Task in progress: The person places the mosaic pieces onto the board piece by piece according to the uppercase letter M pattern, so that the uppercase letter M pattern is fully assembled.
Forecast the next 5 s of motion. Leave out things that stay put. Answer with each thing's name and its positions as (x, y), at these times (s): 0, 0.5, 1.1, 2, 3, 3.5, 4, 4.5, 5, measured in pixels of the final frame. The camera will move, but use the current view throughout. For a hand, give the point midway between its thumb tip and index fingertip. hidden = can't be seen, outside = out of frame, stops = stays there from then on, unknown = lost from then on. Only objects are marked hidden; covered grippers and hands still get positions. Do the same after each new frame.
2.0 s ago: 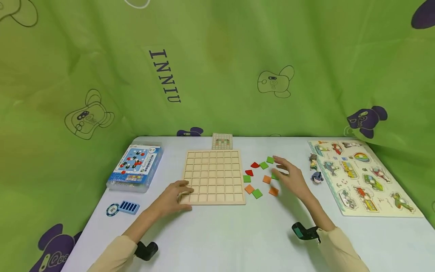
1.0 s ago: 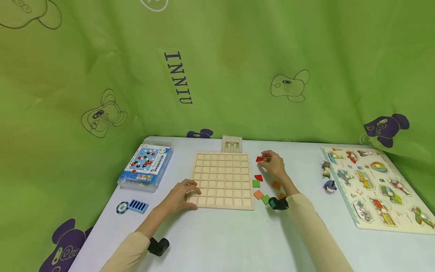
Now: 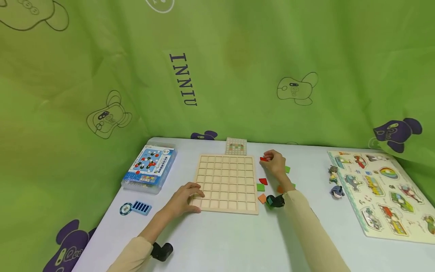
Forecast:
red quarter-circle tile: (264, 159) (265, 160) (261, 163) (223, 167) (209, 169) stops
right hand: (263, 159) (268, 160) (264, 161) (226, 165) (210, 168) (210, 168) (210, 168) (227, 165) (288, 166)

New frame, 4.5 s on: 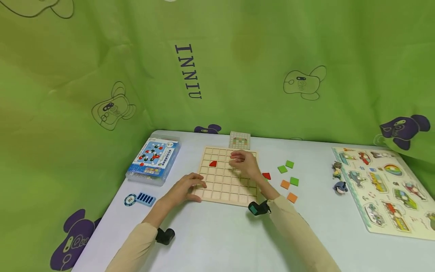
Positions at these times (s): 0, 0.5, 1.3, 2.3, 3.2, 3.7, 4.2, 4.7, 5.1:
green square tile: (290, 164) (290, 164) (281, 159) (226, 165) (221, 164) stops
right hand: (231, 159) (292, 162) (285, 160) (228, 164) (230, 162) (225, 164) (255, 165) (297, 196) (297, 197)

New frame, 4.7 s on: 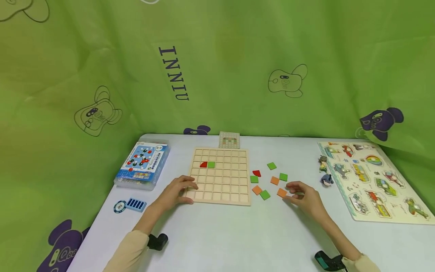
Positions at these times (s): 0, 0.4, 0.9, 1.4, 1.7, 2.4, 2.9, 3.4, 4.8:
orange square tile: (281, 193) (281, 190) (271, 176) (246, 165) (236, 165) (223, 165) (220, 164) stops
right hand: (286, 192) (286, 192) (276, 177) (250, 166) (239, 165) (226, 164) (222, 164) (221, 164) (287, 176)

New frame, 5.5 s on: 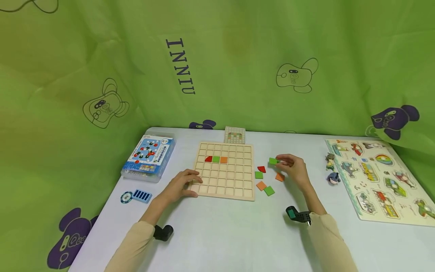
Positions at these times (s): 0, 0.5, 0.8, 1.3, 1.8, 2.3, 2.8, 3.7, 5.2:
green square tile: (273, 161) (247, 159) (237, 159) (232, 161) stops
red quarter-circle tile: (262, 169) (262, 169) (262, 169) (262, 169) (262, 169) (262, 160) (259, 161) (258, 159) (240, 161)
right hand: (277, 162) (250, 159) (240, 160) (235, 158) (265, 167) (262, 161) (261, 162) (259, 159) (240, 161)

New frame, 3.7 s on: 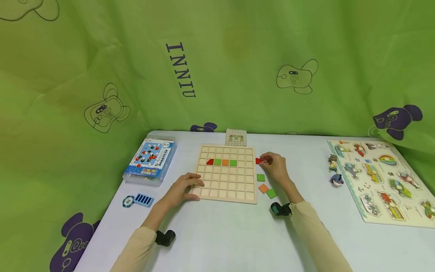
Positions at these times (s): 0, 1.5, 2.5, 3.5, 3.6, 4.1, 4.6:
red quarter-circle tile: (259, 161) (242, 164) stops
green square tile: (280, 164) (280, 164) (280, 164) (236, 166) (231, 166) (213, 169) (209, 168)
right hand: (260, 161) (242, 163) (282, 164) (239, 167) (232, 167) (213, 169) (210, 169)

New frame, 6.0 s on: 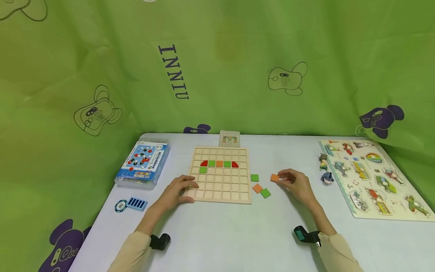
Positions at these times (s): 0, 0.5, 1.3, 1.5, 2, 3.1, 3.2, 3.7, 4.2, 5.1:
orange square tile: (275, 178) (247, 175) (208, 177) (206, 177) (203, 178) stops
green square tile: (255, 178) (255, 178) (255, 178) (255, 178) (255, 178) (255, 178) (254, 178) (251, 171) (230, 169) (221, 171)
right hand: (279, 179) (251, 177) (210, 177) (207, 177) (204, 177) (258, 179) (259, 179) (255, 172) (234, 170) (223, 170)

